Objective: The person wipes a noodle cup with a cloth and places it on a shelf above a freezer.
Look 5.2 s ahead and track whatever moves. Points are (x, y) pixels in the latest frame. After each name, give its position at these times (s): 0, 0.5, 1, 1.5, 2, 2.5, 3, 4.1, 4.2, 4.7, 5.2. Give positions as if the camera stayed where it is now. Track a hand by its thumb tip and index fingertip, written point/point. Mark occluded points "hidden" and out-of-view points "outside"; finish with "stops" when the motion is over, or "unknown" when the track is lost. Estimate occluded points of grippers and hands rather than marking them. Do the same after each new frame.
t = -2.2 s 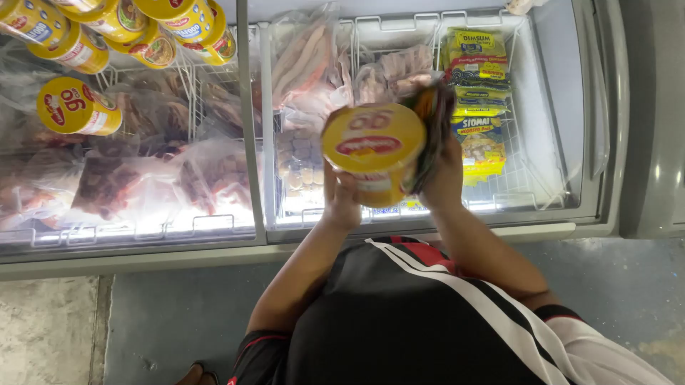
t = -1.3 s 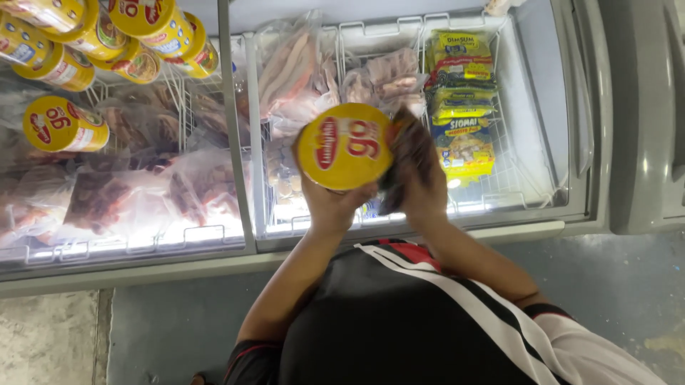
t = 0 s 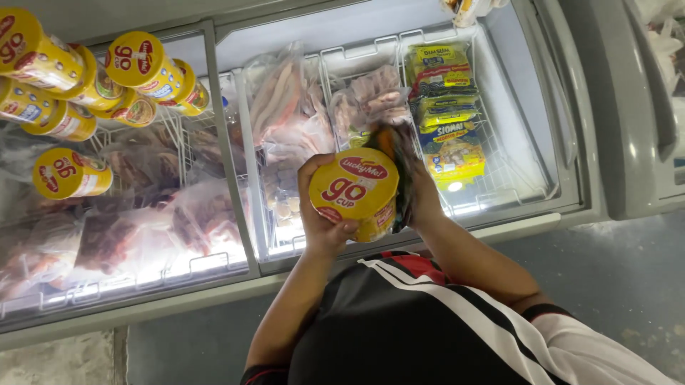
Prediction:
yellow noodle cup with red label: (356, 192) (349, 202) (368, 175) (338, 149) (345, 151) (340, 146) (361, 157) (361, 178) (354, 158) (350, 161) (338, 156)
dark patterned cloth: (397, 166) (409, 172) (384, 229) (381, 194) (388, 131) (393, 138) (397, 147) (365, 196) (363, 203) stops
left hand: (353, 219)/(326, 157) (342, 240)/(320, 169) (398, 227)/(329, 164) (381, 180)/(304, 150) (364, 188)/(307, 121) (348, 177)/(303, 122) (375, 193)/(325, 126) (394, 217)/(352, 144) (375, 201)/(328, 135) (368, 194)/(319, 137) (345, 178)/(322, 129)
right hand: (401, 154)/(388, 139) (414, 184)/(408, 153) (387, 181)/(372, 179) (383, 157)/(367, 149) (382, 126)/(393, 96) (390, 128)/(404, 96) (415, 133)/(404, 105) (375, 175)/(345, 177) (376, 197)/(344, 205) (361, 214)/(335, 217) (372, 203)/(344, 208)

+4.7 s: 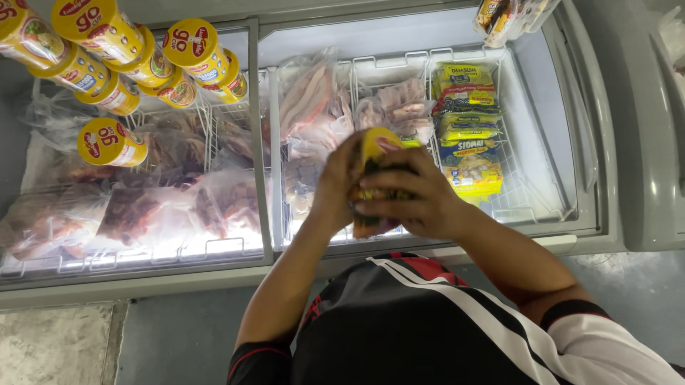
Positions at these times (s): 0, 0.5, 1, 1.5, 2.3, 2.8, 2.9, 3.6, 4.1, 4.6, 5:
yellow noodle cup with red label: (379, 160) (368, 155) (356, 151) (348, 160) (352, 150) (342, 134) (355, 146) (355, 145) (347, 139) (382, 149) (372, 155)
dark patterned cloth: (383, 198) (388, 199) (397, 196) (391, 188) (374, 191) (374, 181) (401, 163) (398, 180) (394, 172) (430, 145) (421, 158)
left hand: (391, 195)/(353, 135) (371, 177)/(357, 129) (378, 188)/(336, 129) (367, 193)/(328, 128) (371, 183)/(329, 125) (344, 152)/(313, 124) (353, 165)/(321, 130) (352, 197)/(329, 118) (366, 166)/(308, 119) (399, 202)/(374, 138) (376, 180)/(356, 142)
right hand: (385, 207)/(362, 203) (397, 198)/(372, 196) (411, 193)/(382, 192) (397, 180)/(373, 177) (393, 189)/(370, 176) (377, 181)/(380, 167) (401, 150)/(409, 132) (394, 176)/(412, 155) (391, 160)/(401, 144) (424, 134)/(429, 114) (416, 143)/(420, 120)

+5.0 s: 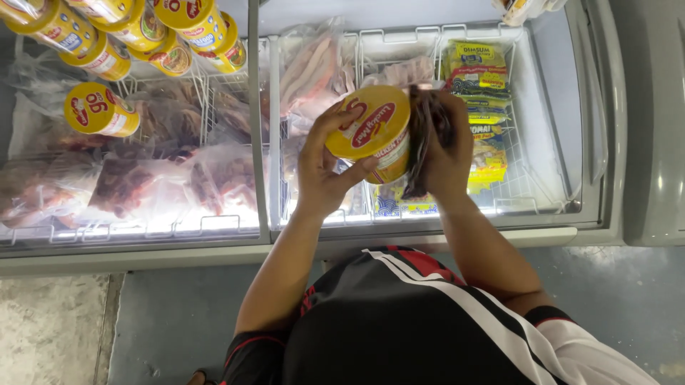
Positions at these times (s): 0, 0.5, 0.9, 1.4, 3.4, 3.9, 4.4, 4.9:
yellow noodle cup with red label: (374, 132) (369, 119) (373, 112) (377, 109) hidden hidden hidden hidden
dark patterned cloth: (427, 136) (407, 145) (414, 148) (428, 120) outside outside outside (310, 74)
yellow noodle cup with blue label: (190, 16) (190, 16) (190, 16) (190, 16) (190, 16) (190, 16) (250, 38) (306, 58)
left hand: (377, 160)/(357, 116) (373, 151)/(339, 124) (387, 144)/(350, 114) (390, 147)/(334, 90) outside (209, 12)/outside (240, 20)/outside (336, 108)/(288, 38)
right hand: (422, 119)/(428, 93) (418, 105)/(399, 91) (415, 91)/(388, 88) (429, 103)/(445, 75) outside unknown

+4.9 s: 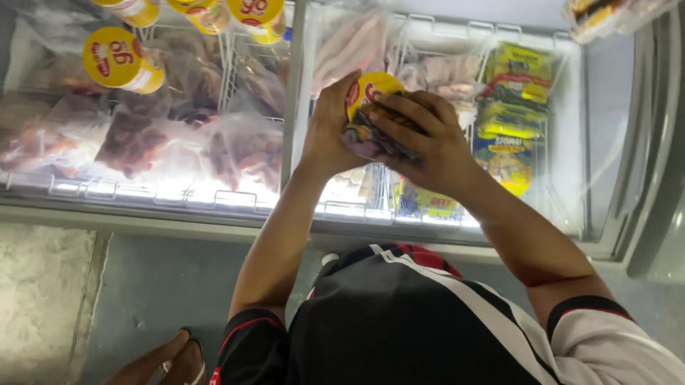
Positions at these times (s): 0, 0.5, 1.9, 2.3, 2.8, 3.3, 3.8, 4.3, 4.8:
dark patterned cloth: (380, 133) (432, 175) (415, 196) (416, 197) (404, 218) (431, 213) (457, 208) (451, 199) (435, 213)
yellow noodle cup with blue label: (372, 105) (429, 181) (422, 224) (422, 231) (411, 201) (389, 162) (414, 174) (439, 167) (427, 170)
left hand: (387, 150)/(357, 79) (421, 208)/(404, 142) (418, 239)/(397, 173) (416, 246)/(393, 177) (411, 227)/(381, 156) (372, 172)/(362, 149) (412, 193)/(399, 161) (407, 175)/(388, 137) (415, 177)/(393, 150)
right hand: (377, 154)/(375, 112) (432, 187)/(433, 159) (428, 209)/(433, 179) (430, 209)/(431, 180) (425, 230)/(416, 201) (434, 207)/(444, 196) (458, 213)/(472, 195) (465, 190)/(481, 180) (448, 206)/(464, 187)

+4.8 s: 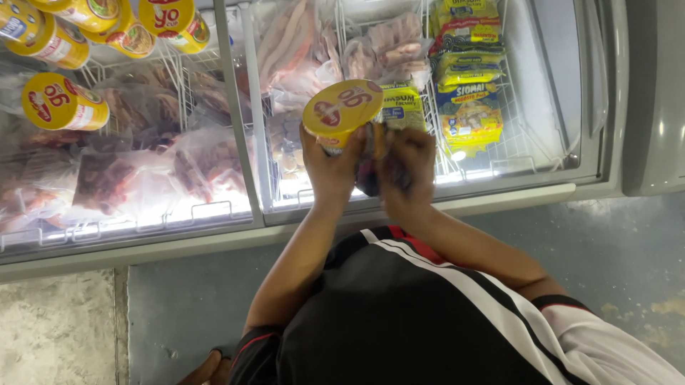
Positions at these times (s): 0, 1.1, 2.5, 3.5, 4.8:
dark patterned cloth: (380, 163) (371, 175) (391, 156) (439, 135) (447, 181)
yellow noodle cup with blue label: (344, 115) (341, 125) (357, 140) (391, 131) (426, 144)
left hand: (354, 133)/(330, 113) (358, 144)/(320, 116) (345, 144)/(341, 128) (375, 129)/(377, 113) (431, 159)/(418, 115)
right hand: (392, 152)/(399, 128) (386, 177)/(382, 158) (394, 163)/(384, 138) (437, 143)/(450, 112) (457, 174)/(469, 154)

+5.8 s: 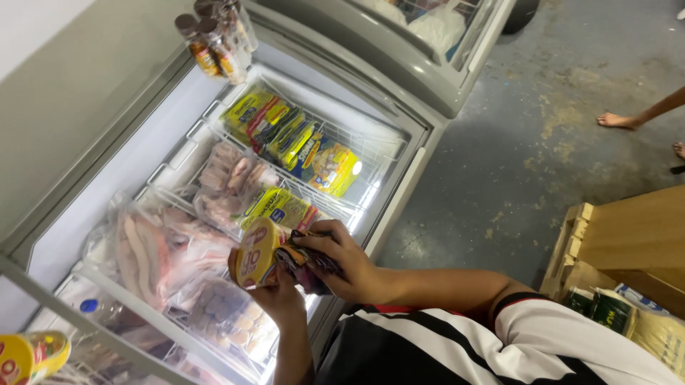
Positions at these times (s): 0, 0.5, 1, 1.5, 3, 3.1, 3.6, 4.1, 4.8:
dark patterned cloth: (308, 263) (318, 258) (315, 252) (328, 252) (267, 296) (263, 292) (258, 325) (268, 294) (273, 227)
yellow noodle cup with blue label: (268, 255) (283, 255) (270, 279) (266, 275) (250, 308) (280, 290) (246, 292) (212, 315) (227, 300)
left hand: (286, 263)/(236, 256) (289, 283)/(260, 252) (288, 298)/(241, 264) (308, 280)/(217, 291) (295, 317)/(208, 288) (312, 303)/(245, 273) (282, 301)/(238, 291) (258, 319)/(178, 311) (270, 308)/(163, 311)
right hand: (320, 257)/(309, 232) (321, 268)/(301, 260) (310, 251)/(288, 237) (313, 225)/(290, 237) (283, 296)/(246, 307) (272, 291)/(235, 293) (271, 312)/(230, 322) (271, 284)/(249, 262) (257, 214)/(239, 227)

